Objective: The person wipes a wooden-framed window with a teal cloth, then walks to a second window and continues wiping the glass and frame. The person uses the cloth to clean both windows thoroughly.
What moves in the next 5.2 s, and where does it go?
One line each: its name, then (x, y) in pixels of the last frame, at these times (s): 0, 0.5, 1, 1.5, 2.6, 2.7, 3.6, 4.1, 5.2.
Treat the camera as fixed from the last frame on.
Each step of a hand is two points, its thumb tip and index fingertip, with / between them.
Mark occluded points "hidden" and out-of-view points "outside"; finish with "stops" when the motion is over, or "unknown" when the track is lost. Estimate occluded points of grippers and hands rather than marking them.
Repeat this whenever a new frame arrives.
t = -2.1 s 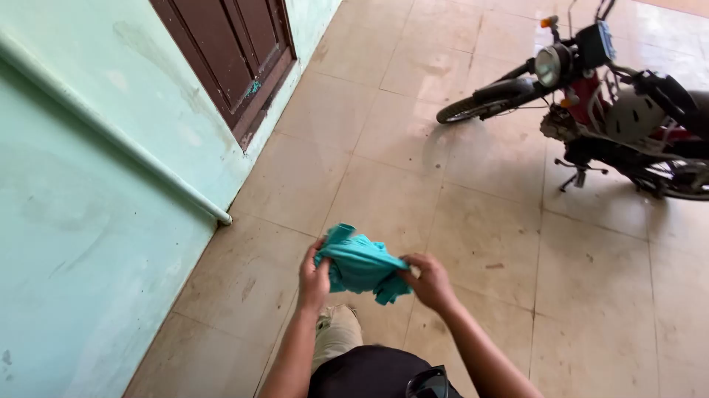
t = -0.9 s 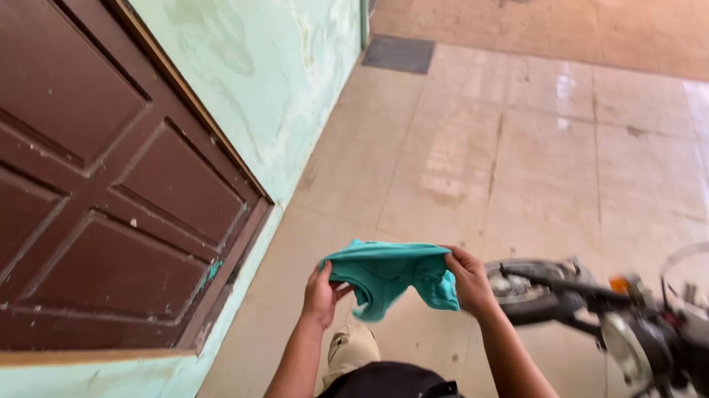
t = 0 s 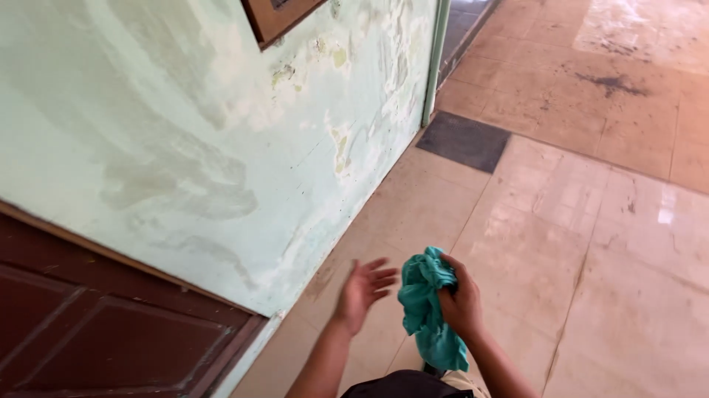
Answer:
teal cloth: (428, 304) (400, 103) (300, 6) (357, 12) outside outside outside outside (320, 6)
left hand: (357, 259)/(390, 260) (323, 192)/(344, 189) (315, 140)/(331, 138) (350, 159)/(358, 151) (336, 143)/(338, 140) (320, 128)/(321, 128) outside outside outside
right hand: (444, 290)/(442, 256) (411, 92)/(398, 70) (289, 33)/outside (349, 11)/(337, 5) outside outside outside outside (295, 5)/outside

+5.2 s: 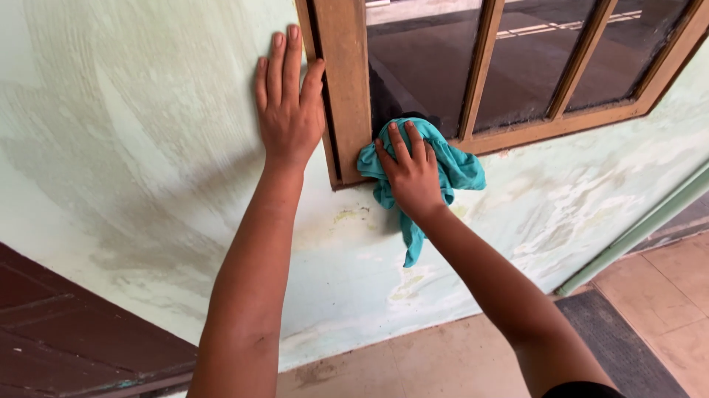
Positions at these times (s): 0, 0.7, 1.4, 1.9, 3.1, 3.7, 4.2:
teal cloth: (421, 171) (413, 168) (427, 57) (457, 135) (526, 144) (554, 25) (561, 135)
left hand: (316, 69)/(322, 62) (349, 152)/(356, 91) (353, 152)/(354, 93) (360, 140)/(354, 96) (446, 155)/(446, 102) (454, 120)/(473, 50) (455, 119)/(483, 50)
right hand: (390, 156)/(377, 141) (382, 169)/(369, 138) (367, 49)/outside (436, 136)/(422, 129) (513, 136)/(501, 133) (541, 12)/outside (533, 134)/(526, 136)

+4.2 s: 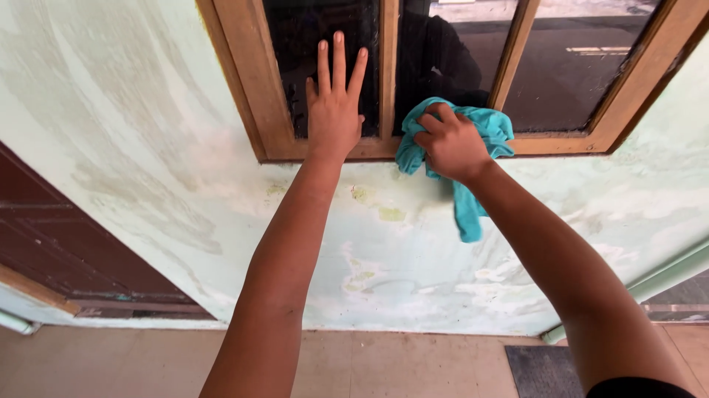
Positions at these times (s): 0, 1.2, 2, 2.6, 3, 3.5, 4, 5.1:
teal cloth: (456, 146) (454, 149) (338, 78) (323, 160) (355, 213) (410, 151) (507, 166) (588, 36)
left hand: (360, 112)/(365, 47) (360, 117)/(355, 55) (217, 158)/(191, 128) (231, 240)/(226, 222) (254, 271)/(258, 262) (318, 249)/(318, 239) (384, 250)/(375, 242) (460, 134)/(471, 91)
right hand: (430, 139)/(423, 140) (464, 137)/(455, 123) (322, 37)/(329, 18) (313, 145)/(309, 134) (364, 204)/(358, 185) (403, 145)/(399, 136) (483, 146)/(474, 143) outside

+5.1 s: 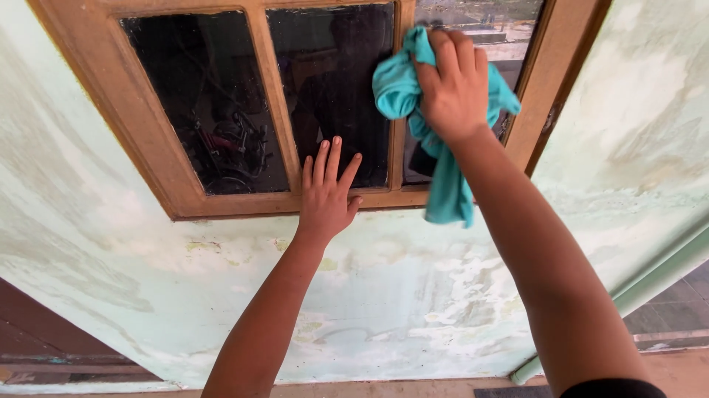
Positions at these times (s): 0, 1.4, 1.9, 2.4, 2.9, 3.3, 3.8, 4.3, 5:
teal cloth: (441, 111) (437, 220) (475, 199) (397, 231) (366, 120) (305, 193) (200, 143) (242, 124) (429, 95)
left hand: (360, 194)/(360, 155) (342, 209)/(330, 179) (304, 246)/(294, 222) (275, 238)/(266, 214) (159, 227)/(151, 204) (158, 234)/(156, 212) (181, 216)/(155, 176) (176, 219)/(155, 179) (315, 220)/(309, 184)
right hand: (410, 61)/(424, 63) (444, 229)/(452, 197) (480, 196)/(492, 171) (424, 200)/(418, 184) (323, 81)/(321, 66) (295, 178)/(287, 151) (204, 133)/(169, 108) (205, 116)/(195, 112) (425, 63)/(412, 47)

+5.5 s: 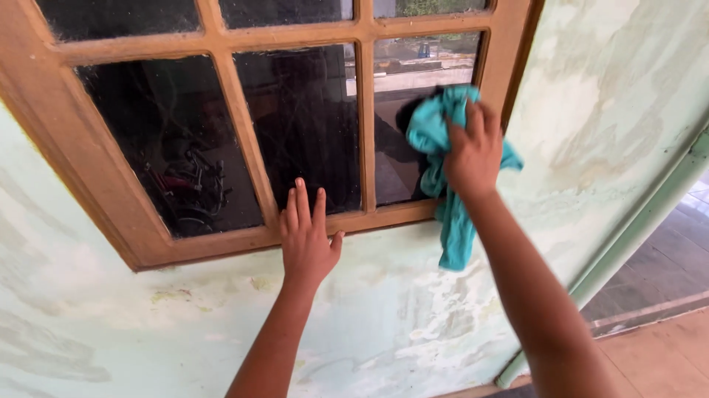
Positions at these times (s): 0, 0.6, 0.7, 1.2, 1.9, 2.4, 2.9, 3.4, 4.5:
teal cloth: (456, 149) (444, 286) (458, 271) (348, 250) (211, 291) outside outside outside outside
left hand: (340, 236)/(321, 191) (309, 322)/(283, 297) (293, 334)/(268, 312) outside/(179, 391) outside outside outside outside outside
right hand: (455, 131)/(445, 119) (459, 265)/(446, 250) (469, 256)/(462, 239) (335, 258)/(338, 228) (182, 310)/(164, 304) outside outside outside outside

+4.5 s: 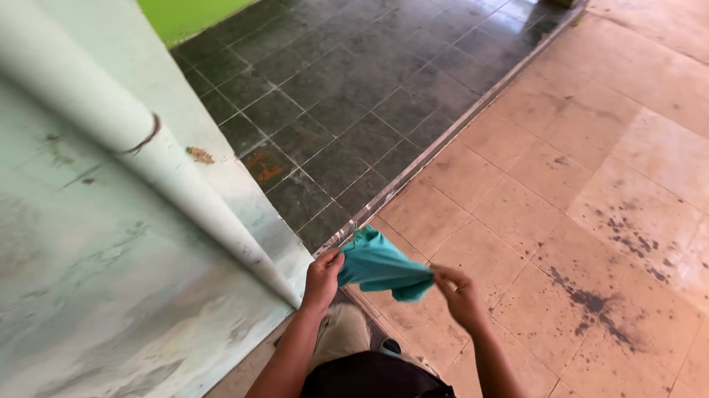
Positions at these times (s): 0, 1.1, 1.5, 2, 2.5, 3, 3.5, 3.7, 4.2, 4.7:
teal cloth: (380, 266) outside outside outside outside outside outside outside outside outside
left hand: (342, 255)/(349, 250) outside outside outside outside outside outside outside outside outside
right hand: (435, 277)/(429, 267) outside outside outside outside outside outside outside outside outside

